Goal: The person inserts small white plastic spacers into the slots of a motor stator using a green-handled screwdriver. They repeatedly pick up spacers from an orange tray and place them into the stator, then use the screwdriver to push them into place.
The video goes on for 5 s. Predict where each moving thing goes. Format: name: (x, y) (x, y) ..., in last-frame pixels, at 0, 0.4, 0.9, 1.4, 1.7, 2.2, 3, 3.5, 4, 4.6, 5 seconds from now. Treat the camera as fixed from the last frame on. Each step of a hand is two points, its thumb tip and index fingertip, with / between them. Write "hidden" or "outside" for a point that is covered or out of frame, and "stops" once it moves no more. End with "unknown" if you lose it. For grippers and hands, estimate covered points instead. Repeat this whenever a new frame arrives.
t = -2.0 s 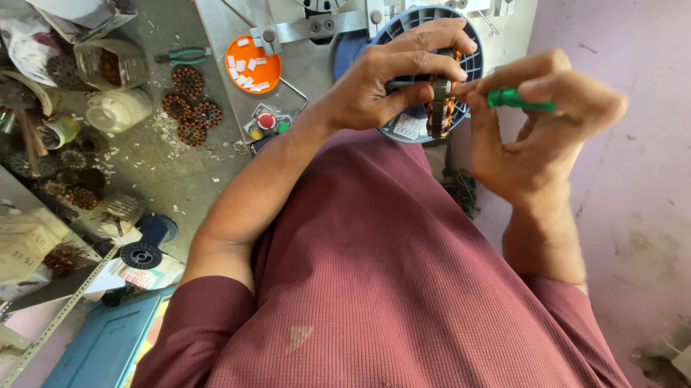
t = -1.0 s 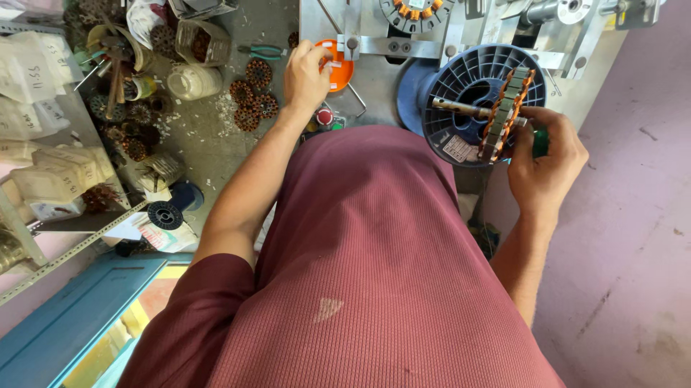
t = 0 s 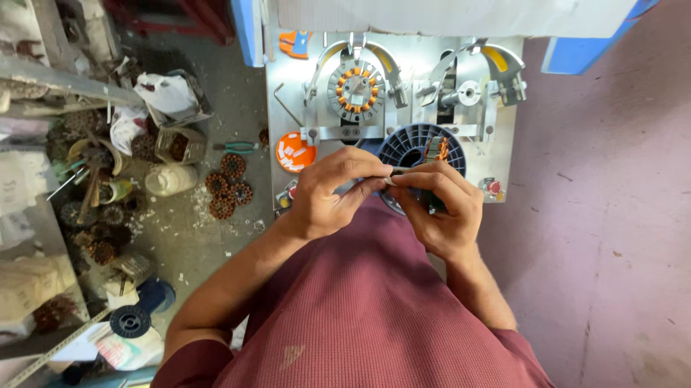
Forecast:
green-handled screwdriver: (434, 203) (450, 205) (449, 199) (455, 208) (467, 198) (464, 195) (465, 167) (471, 160) (472, 156) (502, 176) (498, 182)
copper-wound stator with shaft: (435, 154) (435, 154) (435, 154) (435, 154) (435, 154) (437, 158) (433, 164) (424, 162) (426, 165) (434, 163) (435, 162)
small white plastic spacer: (389, 181) (413, 188) (425, 185) (427, 189) (441, 171) (443, 166) (441, 166) (438, 172) hidden hidden hidden
left hand: (387, 182)/(388, 165) (402, 188)/(406, 180) (415, 190)/(417, 180) (421, 190)/(423, 179) (425, 181)/(431, 157) (432, 172)/(447, 147) (432, 168)/(446, 149) (420, 184)/(440, 145) (420, 183)/(440, 146) (431, 171)/(443, 151) (434, 174)/(441, 152)
right hand: (391, 186)/(402, 175) (418, 189)/(423, 181) (429, 190)/(438, 181) (429, 189)/(438, 184) (441, 175)/(450, 170) (447, 170)/(455, 170) (442, 168)/(447, 159) (441, 172)/(447, 161) (441, 169)/(448, 158) (492, 170)/(554, 166) (470, 176)/(551, 184)

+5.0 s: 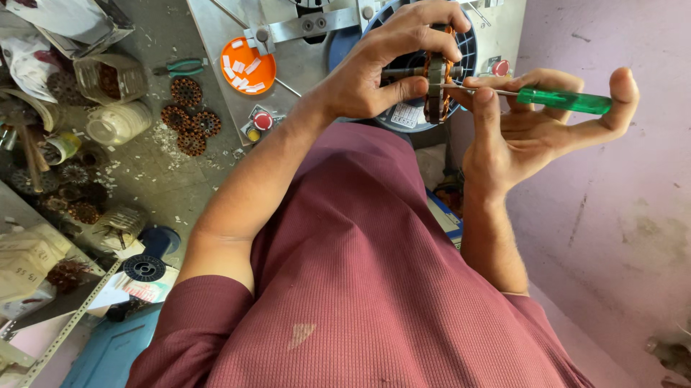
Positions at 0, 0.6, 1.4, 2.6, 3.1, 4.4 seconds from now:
green-handled screwdriver: (527, 96) (527, 88) (522, 78) (519, 77) (552, 96) (477, 133)
left hand: (436, 95)/(446, 61) (431, 91)/(445, 61) (429, 89)/(442, 62) (430, 108)/(460, 23) (441, 128)/(468, 27) (427, 92)/(450, 58)
right hand: (486, 90)/(609, 92) (482, 81)/(594, 76) (477, 68)/(595, 50) (495, 75)/(585, 51) (534, 86)/(636, 75) (458, 108)/(505, 152)

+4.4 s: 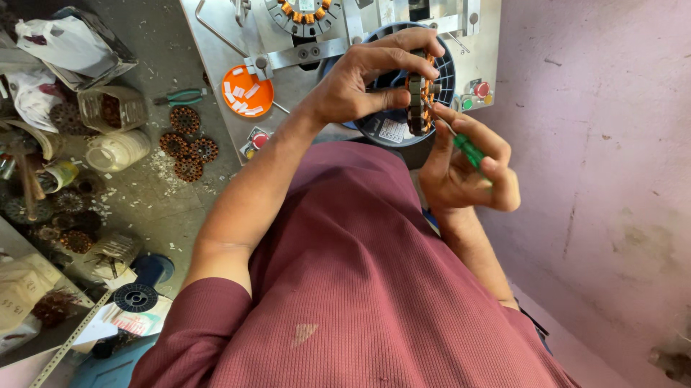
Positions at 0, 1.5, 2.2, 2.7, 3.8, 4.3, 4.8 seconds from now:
green-handled screwdriver: (459, 140) (572, 94) (489, 92) (471, 115) (457, 130) (457, 142) (478, 127)
copper-wound stator with shaft: (420, 95) (421, 75) stops
small white plastic spacer: hidden hidden hidden (322, 88) (417, 118) (416, 118) (441, 94)
left hand: (413, 108)/(431, 77) (294, 61)/(292, 49) (236, 91)/(234, 84) (320, 91)/(324, 74) (405, 126)/(405, 114) (405, 118)/(408, 108) (404, 105)/(421, 54)
right hand: (441, 120)/(484, 154) (590, 71)/(636, 52) (476, 76)/(494, 59) (434, 112)/(439, 91) (426, 118)/(436, 103) (417, 121)/(431, 112) (442, 97)/(455, 92)

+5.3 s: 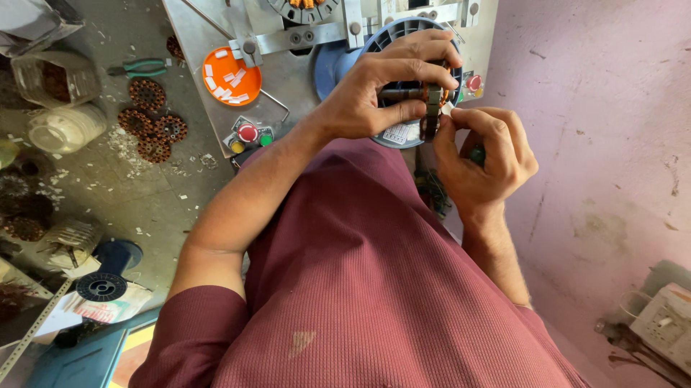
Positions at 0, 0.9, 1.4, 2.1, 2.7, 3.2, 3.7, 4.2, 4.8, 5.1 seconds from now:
green-handled screwdriver: (475, 154) (488, 103) (475, 118) (490, 96) (492, 91) (511, 109) (519, 122) (508, 118) (498, 108) (537, 122)
copper-wound stator with shaft: (436, 99) (428, 104) (429, 105) (424, 107) (427, 106) (428, 100) (433, 97) (426, 101) (421, 107) (426, 96)
left hand: (429, 114)/(451, 86) (429, 110)/(449, 84) (427, 109)/(448, 82) (416, 135)/(446, 81) (422, 132)/(449, 75) (411, 105)/(445, 71) (411, 94)/(441, 66) (406, 99)/(433, 73) (401, 109)/(433, 78) (388, 74)/(400, 4)
right hand: (450, 112)/(462, 116) (447, 107)/(449, 99) (445, 108)/(450, 103) (443, 113)/(451, 97) (440, 109)/(454, 94) (535, 107)/(565, 92) (479, 105)/(593, 122) (474, 100)/(545, 119) (463, 104)/(546, 96) (539, 93)/(577, 91)

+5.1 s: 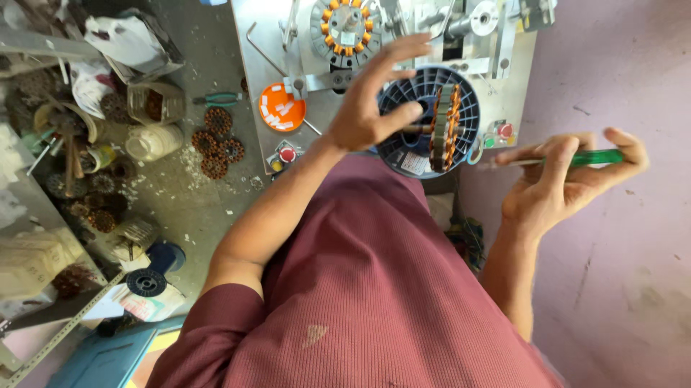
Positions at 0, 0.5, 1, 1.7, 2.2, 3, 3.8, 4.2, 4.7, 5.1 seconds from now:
green-handled screwdriver: (551, 161) (481, 175) (438, 183) hidden hidden (398, 49) (405, 122) (406, 108) (408, 90) (409, 75)
copper-wound stator with shaft: (444, 128) (435, 140) (429, 129) (413, 136) (477, 160) (499, 146) stops
large blue plastic spool: (421, 119) (414, 135) (411, 126) (412, 122) (467, 118) (465, 135) stops
left hand: (412, 109)/(424, 54) outside/(354, 0) (355, 6)/(354, 14) (373, 10)/outside (372, 16)/outside (360, 52)/(358, 23) (375, 141)/(389, 113) (358, 176)/(360, 172) (370, 159)/(370, 157) (283, 92)/(284, 84)
right hand: (552, 135)/(588, 135) (463, 139)/(454, 134) (463, 132)/(450, 131) (464, 129)/(448, 130) (519, 123)/(504, 135) outside (388, 104)/(401, 76) (391, 167)/(381, 166) (390, 151)/(384, 152) (396, 53)/(396, 46)

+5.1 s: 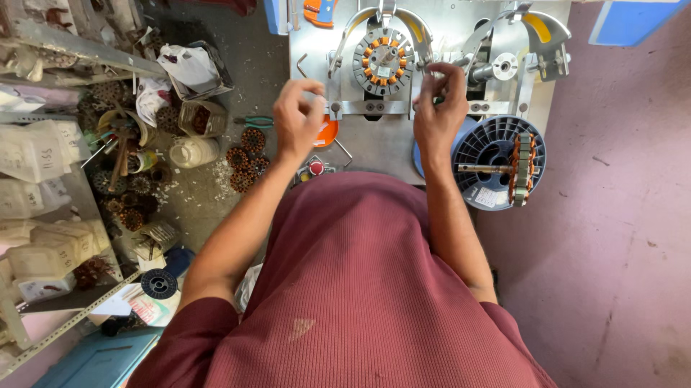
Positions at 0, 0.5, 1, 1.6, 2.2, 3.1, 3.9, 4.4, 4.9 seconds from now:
copper-wound stator with yellow-edged core: (383, 61) (383, 61) (383, 61) (383, 61) (383, 61) (383, 61) (385, 58) (445, 94) (457, 101)
silver hex key: (344, 150) (345, 143) (356, 154) (396, 142) (391, 132) (379, 140) (380, 142) stops
left hand: (318, 98)/(320, 90) (339, 142)/(332, 136) (332, 139)/(331, 134) (381, 101)/(385, 99) (380, 90)/(381, 84) (372, 129)/(372, 122) (403, 45)/(389, 39) (413, 31)/(430, 54) (433, 38)/(447, 56)
right hand: (427, 71)/(428, 65) (352, 148)/(365, 142) (374, 159)/(376, 153) (393, 128)/(391, 123) (393, 114)/(386, 125) (385, 153)/(395, 151) (388, 156)/(397, 148) (387, 170)/(393, 163) (391, 193)/(395, 187)

